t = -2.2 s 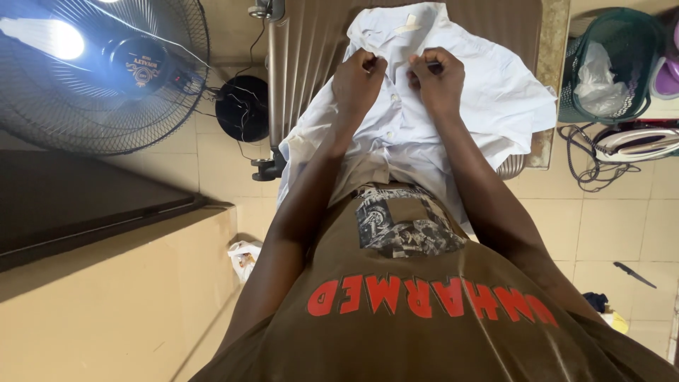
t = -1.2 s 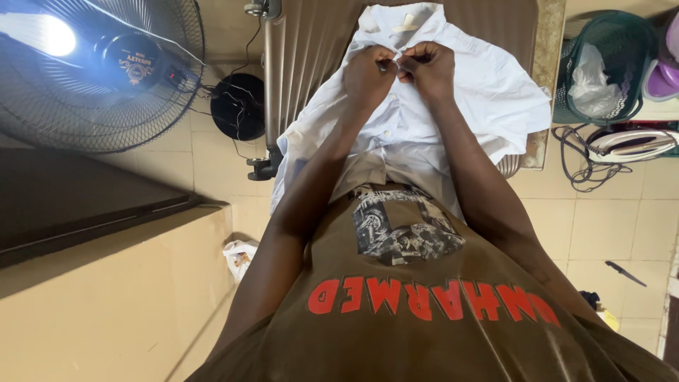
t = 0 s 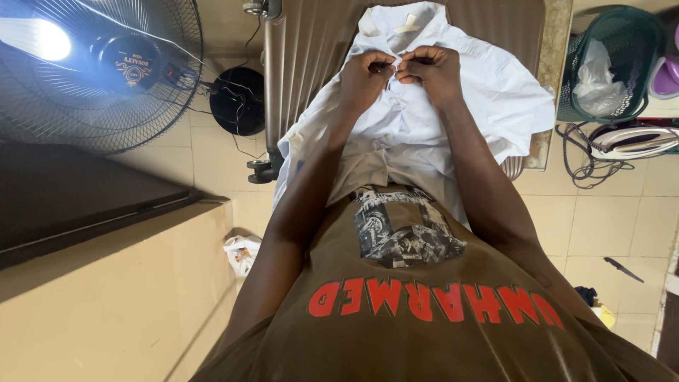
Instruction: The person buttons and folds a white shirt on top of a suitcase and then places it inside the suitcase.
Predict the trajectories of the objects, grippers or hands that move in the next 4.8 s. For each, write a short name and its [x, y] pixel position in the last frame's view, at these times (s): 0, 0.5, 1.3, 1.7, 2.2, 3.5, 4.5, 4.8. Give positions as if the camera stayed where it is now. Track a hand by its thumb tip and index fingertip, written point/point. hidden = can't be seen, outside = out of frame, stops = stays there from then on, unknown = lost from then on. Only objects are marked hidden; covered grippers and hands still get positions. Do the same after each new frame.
right hand: [404, 63]/[404, 58] [404, 65]/[404, 60] [398, 66]/[405, 63] [399, 69]/[404, 63] [398, 67]/[404, 65] [403, 67]/[411, 61] [401, 70]/[407, 70] [403, 72]/[407, 71]

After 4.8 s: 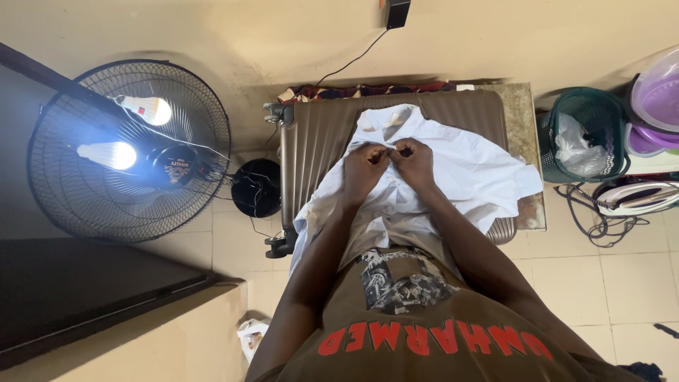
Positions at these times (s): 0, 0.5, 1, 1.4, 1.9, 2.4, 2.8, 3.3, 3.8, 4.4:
left hand: [387, 154]/[384, 148] [386, 151]/[382, 148] [384, 138]/[377, 153] [384, 145]/[380, 148] [385, 149]/[382, 153] [387, 151]/[383, 154] [386, 155]/[386, 154] [385, 154]/[384, 154] [383, 153]/[380, 154] [377, 160]/[380, 157]

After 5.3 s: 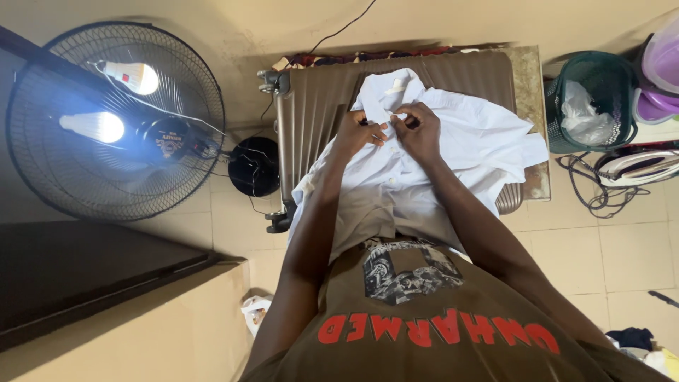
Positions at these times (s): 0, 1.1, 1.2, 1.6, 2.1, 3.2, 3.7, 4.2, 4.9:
left hand: [380, 128]/[384, 123] [381, 123]/[384, 121] [382, 125]/[384, 121] [388, 115]/[386, 117] [385, 117]/[383, 120] [383, 115]/[376, 116] [390, 122]/[378, 114] [376, 113]/[372, 102] [354, 79]/[354, 69]
right hand: [394, 118]/[397, 113] [393, 117]/[396, 108] [392, 117]/[395, 108] [389, 116]/[395, 110] [389, 122]/[390, 117] [389, 110]/[389, 108] [391, 114]/[390, 114] [396, 111]/[396, 105] [419, 74]/[417, 63]

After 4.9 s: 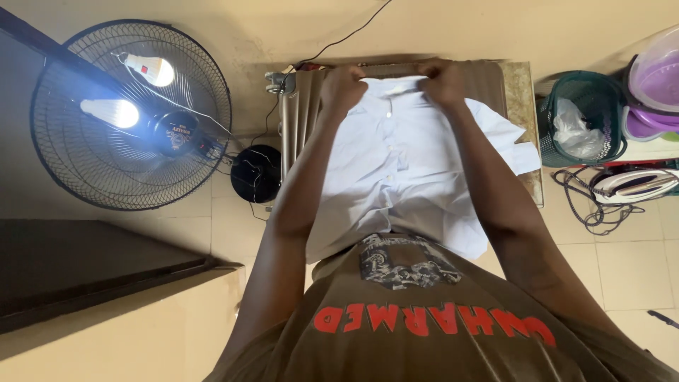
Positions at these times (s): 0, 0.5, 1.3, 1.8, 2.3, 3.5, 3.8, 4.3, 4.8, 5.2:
white button-up shirt: [401, 164] [400, 168] [409, 167] [410, 168] [411, 168] [415, 157] [404, 150] [379, 141] [359, 138] [373, 138]
left hand: [361, 84]/[361, 75] [364, 96]/[359, 92] [411, 110]/[406, 96] [414, 121]/[399, 126] [411, 132]/[400, 129] [340, 126]/[341, 128] [320, 105]/[336, 105] [253, 82]/[266, 71] [210, 106]/[218, 88] [283, 157]/[303, 150]
right hand: [423, 83]/[422, 72] [419, 96]/[419, 97] [427, 92]/[421, 85] [427, 97]/[426, 90] [412, 88]/[415, 84] [361, 227]/[350, 196] [389, 175]/[384, 169] [341, 216]/[335, 182] [400, 162]/[394, 163] [405, 185]/[419, 154]

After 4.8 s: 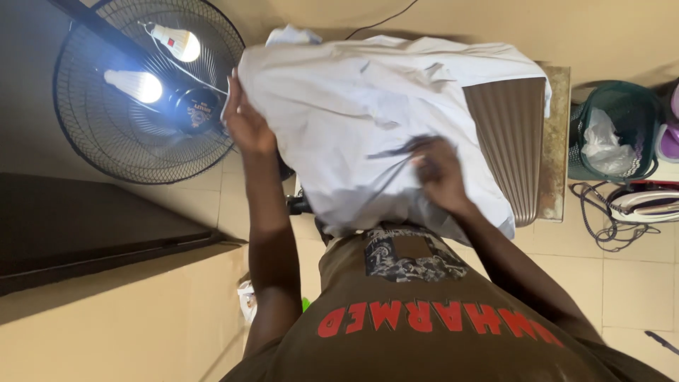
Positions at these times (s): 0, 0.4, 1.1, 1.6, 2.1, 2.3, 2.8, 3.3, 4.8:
white button-up shirt: [382, 133] [395, 133] [397, 127] [306, 211] [414, 143] [433, 134] [421, 133] [422, 136] [417, 147]
left hand: [233, 84]/[241, 67] [301, 144]/[321, 139] [296, 161]/[279, 122] [201, 171]/[138, 84] [261, 31]/outside [292, 21]/outside [286, 150]/[278, 148] [279, 141]/[284, 144] [297, 220]/[285, 212]
right hand: [421, 162]/[415, 162] [424, 186]/[442, 155] [545, 153]/[540, 139] unknown

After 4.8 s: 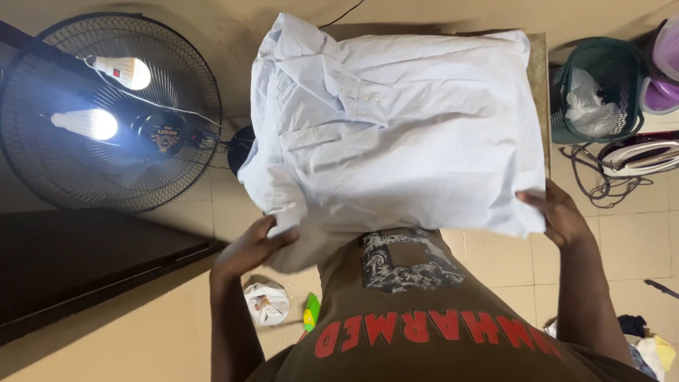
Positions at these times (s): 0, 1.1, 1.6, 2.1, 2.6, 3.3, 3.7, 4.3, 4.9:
white button-up shirt: [398, 136] [362, 65] [410, 136] [388, 141] [391, 145] [396, 146] [392, 140] [392, 144] [378, 136]
left hand: [286, 231]/[274, 224] [200, 150]/[193, 127] [270, 259]/[279, 257] [312, 255]/[308, 267] [307, 252]/[307, 253] [283, 257]/[293, 250] [256, 231]/[268, 225] [277, 252]/[281, 262] [276, 248]/[271, 262]

